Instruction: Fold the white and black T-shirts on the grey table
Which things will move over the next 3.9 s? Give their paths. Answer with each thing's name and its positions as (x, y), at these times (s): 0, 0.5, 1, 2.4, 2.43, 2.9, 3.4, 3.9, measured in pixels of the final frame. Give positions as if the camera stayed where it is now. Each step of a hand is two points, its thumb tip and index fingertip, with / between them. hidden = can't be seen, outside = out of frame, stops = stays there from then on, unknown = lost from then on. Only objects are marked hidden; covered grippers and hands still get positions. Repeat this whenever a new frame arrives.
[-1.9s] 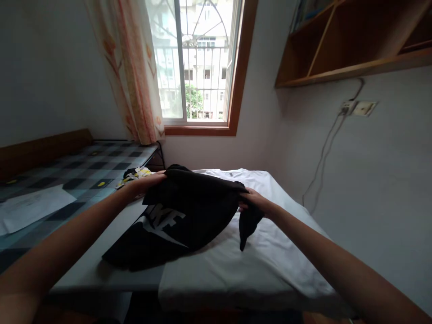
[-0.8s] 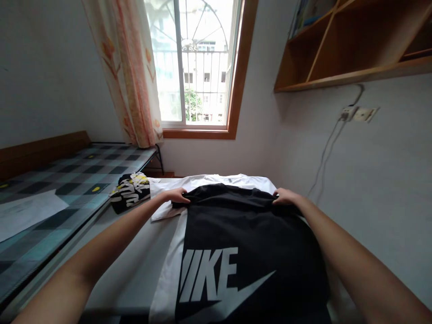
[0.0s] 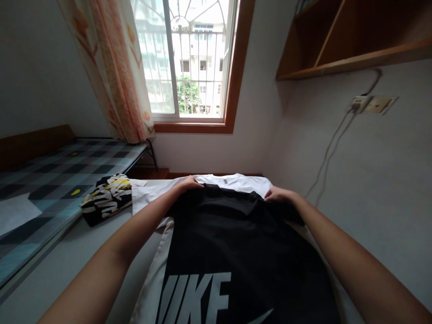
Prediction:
black Nike T-shirt: (244, 254) (235, 239) (230, 242) (230, 235) (230, 235) (230, 234) (229, 237) (236, 236)
left hand: (203, 188)/(199, 188) (193, 180)/(193, 176) (207, 180)/(204, 179) (206, 174)/(202, 173) (205, 173)/(201, 173) (181, 185)/(179, 180) (172, 185)/(169, 179) (168, 194)/(165, 183)
right hand: (265, 201)/(267, 201) (261, 177)/(259, 174) (245, 180)/(245, 180) (208, 185)/(210, 180) (206, 187)/(208, 182) (205, 188)/(208, 183) (207, 189)/(208, 185) (174, 217)/(180, 214)

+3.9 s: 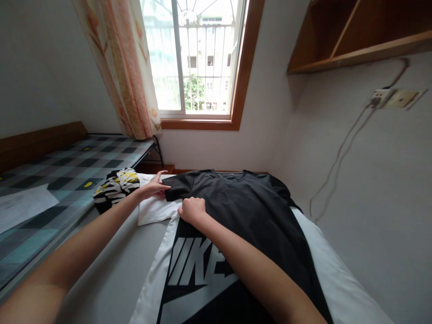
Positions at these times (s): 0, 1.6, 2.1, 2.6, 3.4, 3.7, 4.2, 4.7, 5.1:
black Nike T-shirt: (240, 232) hidden hidden (236, 235) (234, 240) (234, 240) (236, 246) (237, 247) (238, 259)
left hand: (174, 188)/(171, 178) (198, 202)/(196, 190) (198, 201)/(196, 189) (197, 201)/(197, 189) (197, 201)/(196, 189) (196, 201)/(201, 194) (183, 236)/(185, 233) (177, 273)/(178, 247) (169, 317)/(181, 289)

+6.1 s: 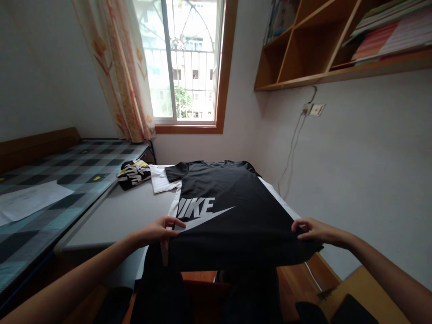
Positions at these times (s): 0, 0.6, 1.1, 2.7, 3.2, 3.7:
black Nike T-shirt: (228, 207) (226, 202) (222, 195) stops
black LIFE T-shirt with yellow and white print: (134, 173) (134, 173) (134, 173) (134, 169) (136, 136) hidden
left hand: (182, 234)/(185, 227) (186, 214)/(185, 213) (199, 203)/(196, 191) (131, 170)/(126, 167) (122, 125)/(119, 121) unknown
right hand: (295, 241)/(294, 233) (282, 214)/(287, 216) (239, 189)/(241, 184) (243, 190)/(246, 182) (244, 190)/(246, 184) (247, 191)/(246, 187)

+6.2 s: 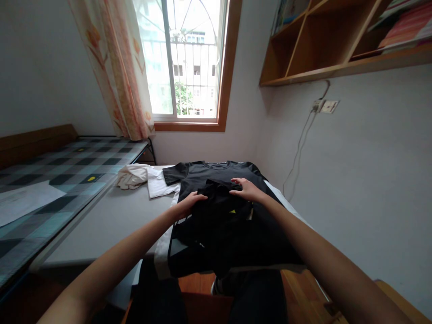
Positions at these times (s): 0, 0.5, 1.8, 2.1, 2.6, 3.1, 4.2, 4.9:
black LIFE T-shirt with yellow and white print: (219, 216) (217, 207) (217, 214) (220, 201) (219, 205) (214, 209) (210, 200) (226, 157)
left hand: (209, 199)/(208, 197) (192, 184)/(191, 184) (211, 211)/(214, 204) (192, 177)/(193, 175) (192, 192)/(201, 183) (190, 191)/(197, 191) (203, 186)/(201, 181) (193, 168)/(194, 166)
right hand: (230, 192)/(229, 182) (257, 158)/(254, 164) (248, 186)/(247, 184) (272, 166)/(272, 163) (253, 188)/(251, 185) (239, 212)/(239, 212) (214, 186)/(208, 185) (288, 88)/(267, 90)

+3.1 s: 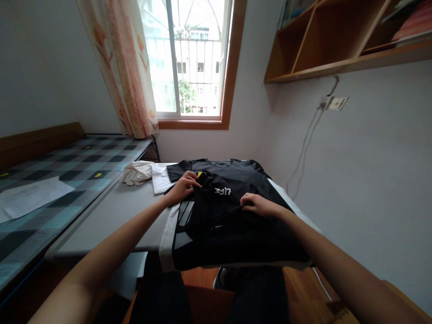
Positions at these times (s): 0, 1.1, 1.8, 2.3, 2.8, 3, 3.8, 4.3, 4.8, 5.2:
black LIFE T-shirt with yellow and white print: (217, 205) (214, 196) (230, 154) (218, 211) (217, 212) (216, 211) stops
left hand: (194, 188)/(200, 188) (207, 183)/(205, 178) (197, 165)/(198, 162) (174, 193)/(179, 190) (188, 199)/(195, 195) (188, 186)/(188, 190) (183, 186)/(184, 185) stops
right hand: (242, 209)/(242, 209) (217, 183)/(211, 182) (295, 84)/(273, 86) (263, 203)/(272, 204) (241, 193)/(240, 185) (244, 182)/(246, 182) (227, 190)/(228, 187) (234, 180)/(232, 182) (233, 184)/(233, 189) (232, 185)/(232, 189)

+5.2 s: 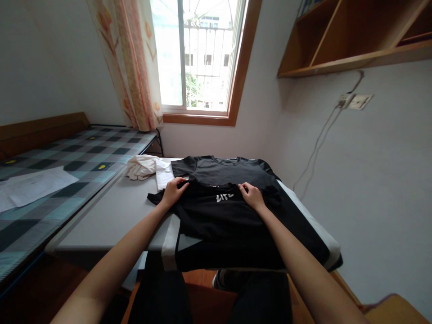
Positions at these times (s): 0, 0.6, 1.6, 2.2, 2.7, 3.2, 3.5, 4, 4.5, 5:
black LIFE T-shirt with yellow and white print: (218, 210) (218, 210) (217, 209) (217, 210) (217, 211) (217, 210) (216, 209) (217, 210) (218, 208) (228, 173)
left hand: (189, 183)/(188, 182) (189, 185)/(189, 179) (186, 180)/(188, 179) (186, 182)/(189, 181) (190, 181)/(190, 184) (189, 181)/(190, 181) (186, 178)/(188, 179) (188, 182)/(191, 178) (185, 179)/(186, 178) (204, 153)/(193, 129)
right hand: (239, 185)/(239, 190) (242, 186)/(240, 191) (249, 182)/(247, 186) (239, 188)/(235, 179) (239, 196)/(229, 185) (240, 192)/(239, 190) (242, 179)/(248, 180) (246, 186)/(243, 177) (246, 178)/(244, 177) (269, 153)/(274, 141)

